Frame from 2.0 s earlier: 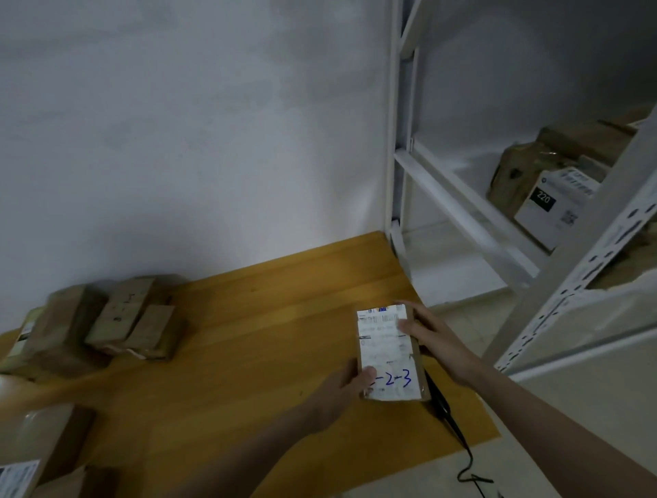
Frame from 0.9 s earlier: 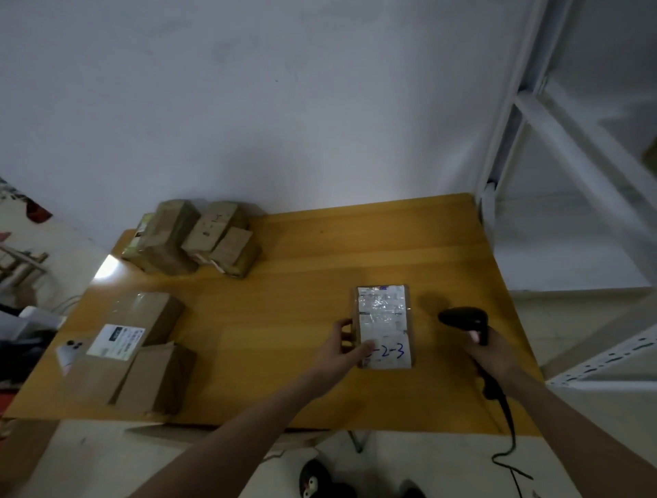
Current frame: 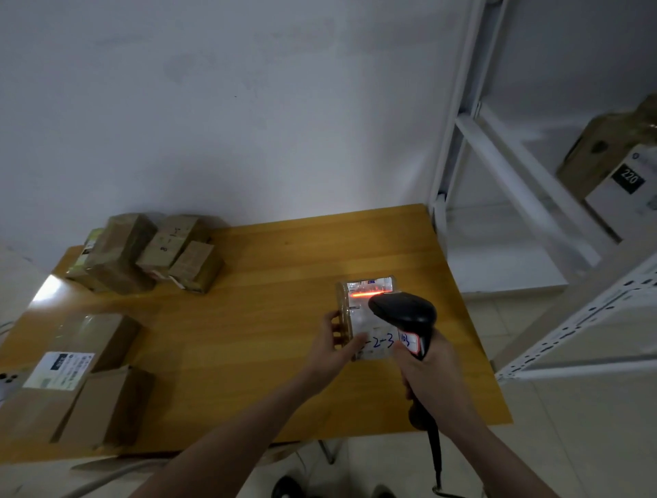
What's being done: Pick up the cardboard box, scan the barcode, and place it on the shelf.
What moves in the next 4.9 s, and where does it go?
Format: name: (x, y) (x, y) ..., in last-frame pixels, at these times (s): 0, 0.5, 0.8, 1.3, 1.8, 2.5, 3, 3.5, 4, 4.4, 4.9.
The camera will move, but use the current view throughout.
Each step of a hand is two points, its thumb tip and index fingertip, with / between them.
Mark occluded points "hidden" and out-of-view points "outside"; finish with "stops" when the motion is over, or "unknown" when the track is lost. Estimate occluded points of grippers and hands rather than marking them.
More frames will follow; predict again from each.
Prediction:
small cardboard box with blue 2-3 writing: (370, 319) (363, 315) (367, 314) (385, 366) outside hidden hidden hidden hidden hidden hidden
black handheld barcode scanner: (413, 337) (441, 343) (432, 350) (436, 356) stops
left hand: (366, 335)/(344, 310) (359, 332)/(336, 312) (358, 332)/(339, 311) (368, 381)/(354, 344) outside unknown
right hand: (391, 344)/(394, 341) (429, 342)/(434, 347) (418, 343)/(424, 356) (406, 376)/(416, 329) outside unknown

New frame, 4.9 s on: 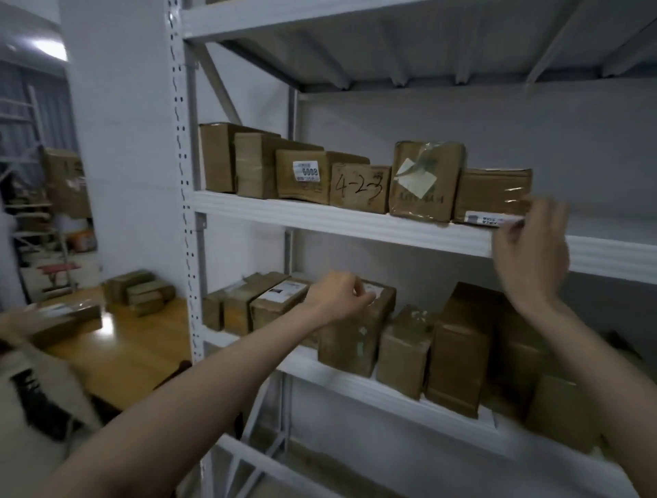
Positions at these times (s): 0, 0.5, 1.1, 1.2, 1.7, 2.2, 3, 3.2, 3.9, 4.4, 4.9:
small cardboard box labeled 150, 3-1-3: (51, 329) (51, 329) (51, 329) (51, 329) (51, 329) (51, 329) (56, 329) (71, 323) (104, 299) (115, 332) (121, 340)
left hand: (375, 292)/(358, 302) (162, 414)/(145, 427) outside outside outside (23, 293)/(19, 295) (46, 309)/(47, 311) (55, 304)/(59, 306) (93, 276)/(113, 282) (106, 317)/(127, 316) (114, 327)/(125, 325)
right hand: (506, 221)/(518, 207) (240, 372)/(239, 359) (24, 372)/(39, 360) (22, 360)/(38, 347) (32, 313)/(43, 306) (58, 298)/(67, 295) (34, 325)/(72, 316) (57, 315)/(92, 313) (104, 292)/(114, 298) (132, 340)/(138, 345) (165, 369)/(171, 376)

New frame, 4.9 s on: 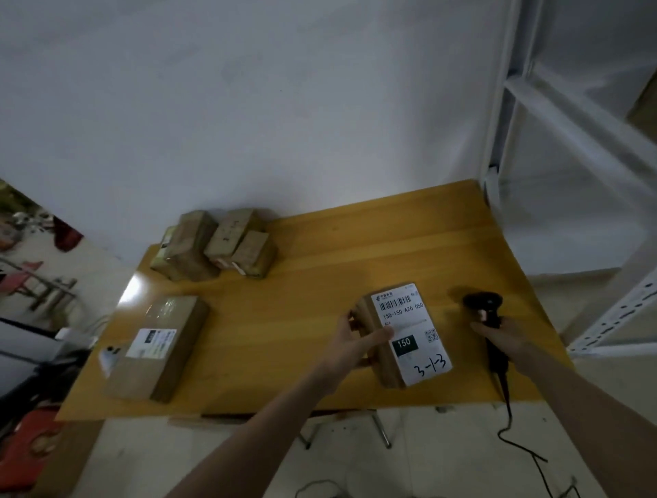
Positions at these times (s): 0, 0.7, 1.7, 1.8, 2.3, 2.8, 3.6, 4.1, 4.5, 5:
small cardboard box labeled 150, 3-1-3: (403, 336) (427, 312) (408, 305) (411, 308) (455, 319) outside hidden hidden hidden hidden
left hand: (390, 329)/(367, 310) (424, 311)/(394, 279) (400, 306)/(374, 281) (400, 307)/(376, 282) (434, 313)/(423, 280) outside/(622, 456) unknown
right hand: (470, 324)/(475, 325) (471, 350)/(475, 338) (480, 334)/(484, 331) (477, 330)/(484, 329) (483, 329)/(482, 285) outside unknown

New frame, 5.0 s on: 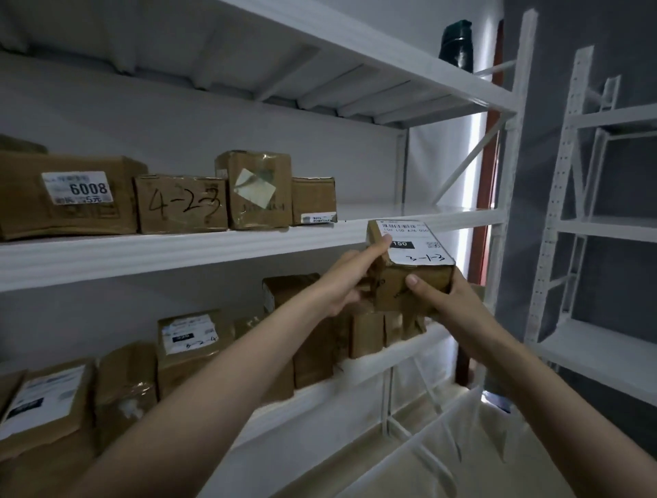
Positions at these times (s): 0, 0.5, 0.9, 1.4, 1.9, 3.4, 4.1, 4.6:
small cardboard box labeled 150, 3-1-3: (410, 264) (369, 205) (355, 202) hidden hidden hidden hidden hidden
left hand: (395, 237)/(397, 257) (358, 206)/(346, 206) (339, 211)/(332, 210) (227, 418)/(219, 424) outside unknown
right hand: (409, 281)/(416, 255) (372, 203)/(364, 194) (361, 206)/(358, 201) (252, 366)/(244, 355) outside unknown

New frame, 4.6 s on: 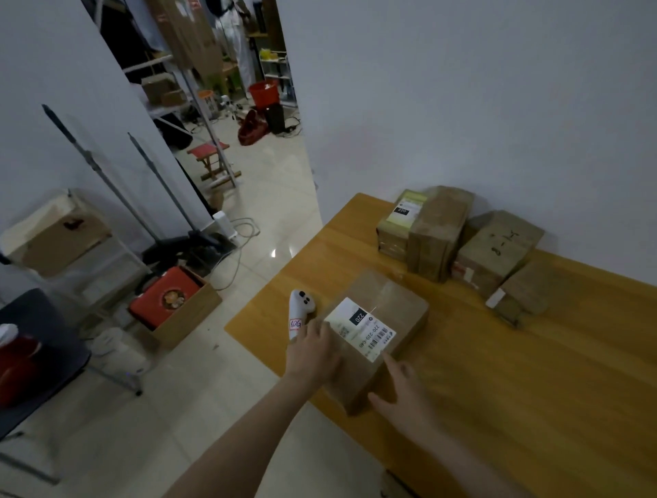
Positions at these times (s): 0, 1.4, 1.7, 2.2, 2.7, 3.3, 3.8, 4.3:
large flat cardboard box labeled 220: (361, 334) outside (656, 461) outside hidden hidden outside outside
left hand: (341, 345)/(326, 327) (607, 440)/(567, 398) (574, 412)/(539, 372) outside/(550, 417) unknown
right hand: (366, 390)/(383, 345) outside outside outside unknown

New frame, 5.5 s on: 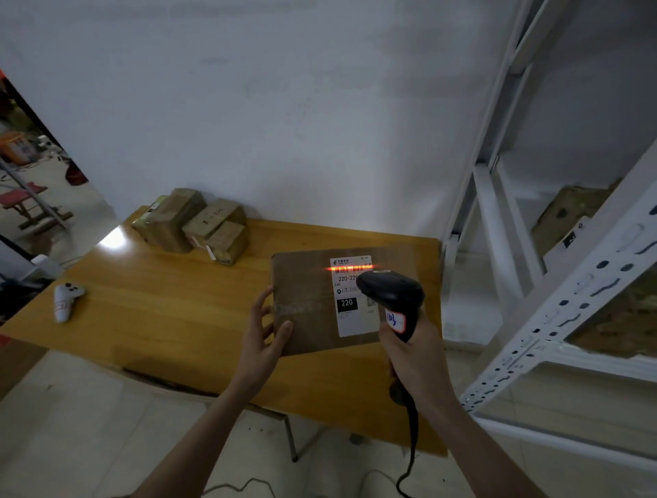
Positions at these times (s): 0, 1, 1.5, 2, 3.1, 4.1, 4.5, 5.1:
black handheld barcode scanner: (398, 318) (401, 368) (403, 392) (403, 392) (403, 392) hidden hidden hidden
large flat cardboard box labeled 220: (349, 299) (312, 320) (308, 334) (446, 452) hidden hidden hidden hidden
left hand: (297, 323)/(275, 285) (253, 351)/(230, 314) (224, 363)/(225, 310) (327, 397)/(327, 337) unknown
right hand: (379, 325)/(383, 325) (386, 352)/(388, 355) (395, 340)/(397, 316) outside unknown

